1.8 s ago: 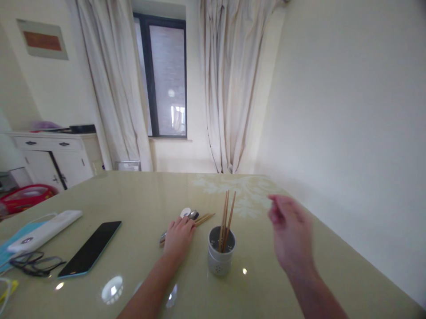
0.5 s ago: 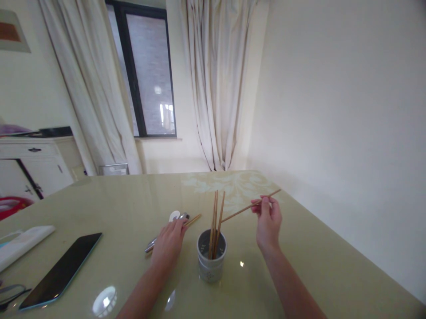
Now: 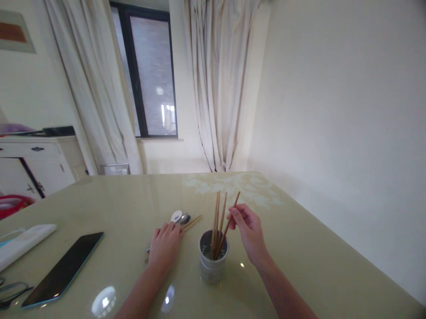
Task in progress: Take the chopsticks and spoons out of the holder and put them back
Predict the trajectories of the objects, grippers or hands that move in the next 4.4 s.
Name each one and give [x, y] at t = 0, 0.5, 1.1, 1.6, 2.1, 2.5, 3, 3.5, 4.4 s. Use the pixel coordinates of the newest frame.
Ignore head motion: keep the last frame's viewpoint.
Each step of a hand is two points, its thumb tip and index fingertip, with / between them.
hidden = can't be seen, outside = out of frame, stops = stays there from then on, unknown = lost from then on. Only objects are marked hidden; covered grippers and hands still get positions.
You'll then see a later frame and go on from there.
round-bowled metal spoon: hidden hidden hidden hidden hidden hidden hidden [186, 226] [177, 212]
dark wooden chopstick: [228, 223] [219, 222] stops
light wooden chopstick: [189, 225] [193, 223] [255, 208] [229, 229] [225, 225] [225, 225] [225, 225] [225, 225] hidden
light wooden chopstick: [187, 225] [187, 225] [187, 225] [187, 225] [193, 223] [209, 223] [265, 214] [226, 226] [223, 221]
left hand: [180, 232]/[180, 232] [188, 229]/[190, 231] [182, 229]/[186, 228] [177, 231]/[178, 231] [190, 227]/[192, 229] [205, 237]/[208, 231] [177, 230]/[181, 229] [172, 232]/[173, 234] [176, 219]/[177, 216]
right hand: [233, 207]/[230, 212] [225, 211]/[219, 220] [269, 197]/[263, 200] [238, 205]/[230, 203] [231, 211]/[223, 206] [218, 217]/[214, 222] [277, 198]/[272, 199] [232, 213]/[228, 214] [220, 218]/[213, 227]

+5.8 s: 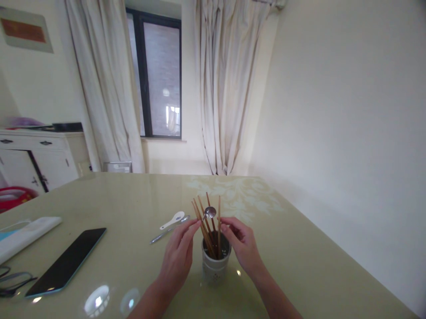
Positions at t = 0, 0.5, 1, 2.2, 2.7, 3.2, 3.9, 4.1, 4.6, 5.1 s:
white ceramic soup spoon: [174, 220] [174, 220] [174, 220] [174, 220] [174, 220] [176, 218] [184, 206] [193, 209] [230, 225] [266, 211]
round-bowled metal spoon: [206, 217] [224, 233] [245, 219] [223, 227] stops
oval-bowled metal spoon: [172, 229] [172, 229] [172, 229] [191, 229] [238, 212] [239, 233] [215, 230] stops
left hand: [191, 234]/[201, 222] [200, 256]/[214, 243] [191, 233]/[198, 223] [180, 232]/[182, 235] [177, 225]/[181, 219] [168, 225]/[172, 222] [176, 217]/[178, 214] [180, 227]/[186, 219] [203, 257]/[208, 232] [207, 246]/[203, 220]
right hand: [220, 224]/[217, 220] [226, 236]/[218, 232] [263, 211]/[258, 215] [216, 222]/[214, 233] [251, 206]/[247, 209] [251, 211]/[246, 217] [232, 221]/[231, 219] [235, 225]/[231, 220] [245, 218]/[240, 219] [220, 234]/[218, 234]

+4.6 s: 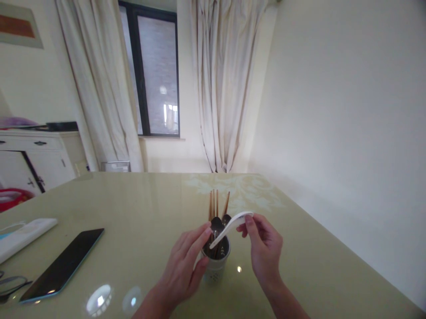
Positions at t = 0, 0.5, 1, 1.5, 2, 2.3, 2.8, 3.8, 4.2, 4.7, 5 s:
grey cylindrical utensil holder: [216, 261] [216, 261] [214, 255] [240, 230] [269, 219] [271, 220] [271, 220] [271, 220] [271, 220] [267, 220] [244, 227]
white ceramic soup spoon: [231, 223] [267, 208] stops
left hand: [204, 257]/[209, 231] [208, 245]/[204, 219] [223, 270]/[216, 230] [206, 248]/[204, 229] [204, 244]/[203, 231] [208, 252]/[212, 240] [219, 274]/[222, 271] [219, 264]/[207, 272] [198, 238]/[199, 248] [199, 241]/[203, 245] [204, 244]/[206, 240]
right hand: [246, 216]/[242, 217] [221, 233]/[219, 232] [233, 226]/[223, 215] [233, 223]/[240, 211] [262, 208]/[284, 202] [230, 227]/[239, 208] [196, 265]/[190, 249] [208, 248]/[211, 223] [288, 208]/[303, 210] [277, 206]/[281, 209] [251, 210]/[249, 210]

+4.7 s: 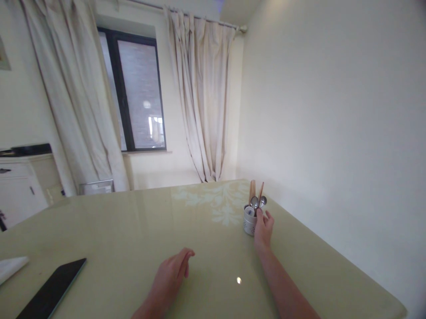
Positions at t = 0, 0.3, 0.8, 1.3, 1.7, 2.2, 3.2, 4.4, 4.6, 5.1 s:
grey cylindrical utensil holder: [251, 223] [231, 233] [203, 266] [203, 283] stops
round-bowled metal spoon: [262, 203] [262, 203] [262, 203] [212, 237] [211, 238] [213, 241] stops
bunch of wooden chopsticks: [253, 193] [253, 193] [253, 193] [253, 193] [201, 227] [198, 230] [193, 233] [188, 228] [178, 222] [142, 236]
left hand: [189, 255]/[193, 259] [193, 258]/[196, 253] [207, 285]/[205, 249] [183, 236]/[196, 224] [212, 220]/[213, 217] [202, 220]/[207, 219] [200, 226]/[203, 220] [189, 214]/[191, 218] [173, 200]/[175, 203] [144, 216]/[144, 215]
right hand: [259, 209]/[264, 211] [235, 216]/[235, 216] [209, 254]/[198, 237] [206, 238]/[208, 243] [207, 238]/[202, 243] [209, 236]/[203, 241] [209, 239]/[208, 249] stops

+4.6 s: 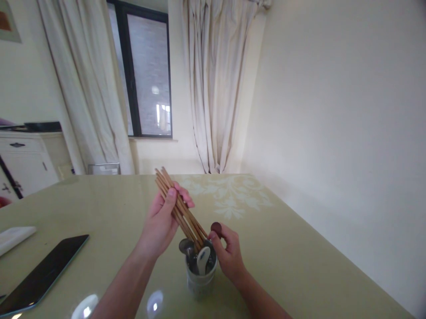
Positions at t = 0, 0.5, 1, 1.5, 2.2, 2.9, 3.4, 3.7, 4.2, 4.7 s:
oval-bowled metal spoon: [188, 249] [188, 249] [188, 249] [188, 249] [188, 249] [188, 249] [183, 244] [152, 223] [156, 223] [166, 226]
bunch of wooden chopsticks: [181, 210] [142, 220] [150, 228] [160, 248] [160, 247] [169, 247] stops
left hand: [177, 186]/[179, 190] [146, 199]/[146, 199] [161, 214]/[161, 215] [171, 231]/[168, 238] [169, 236]/[167, 228] [183, 228]/[189, 232] [183, 234]/[181, 241] [149, 212]/[148, 212] [161, 219]/[161, 223] [165, 227]/[167, 228]

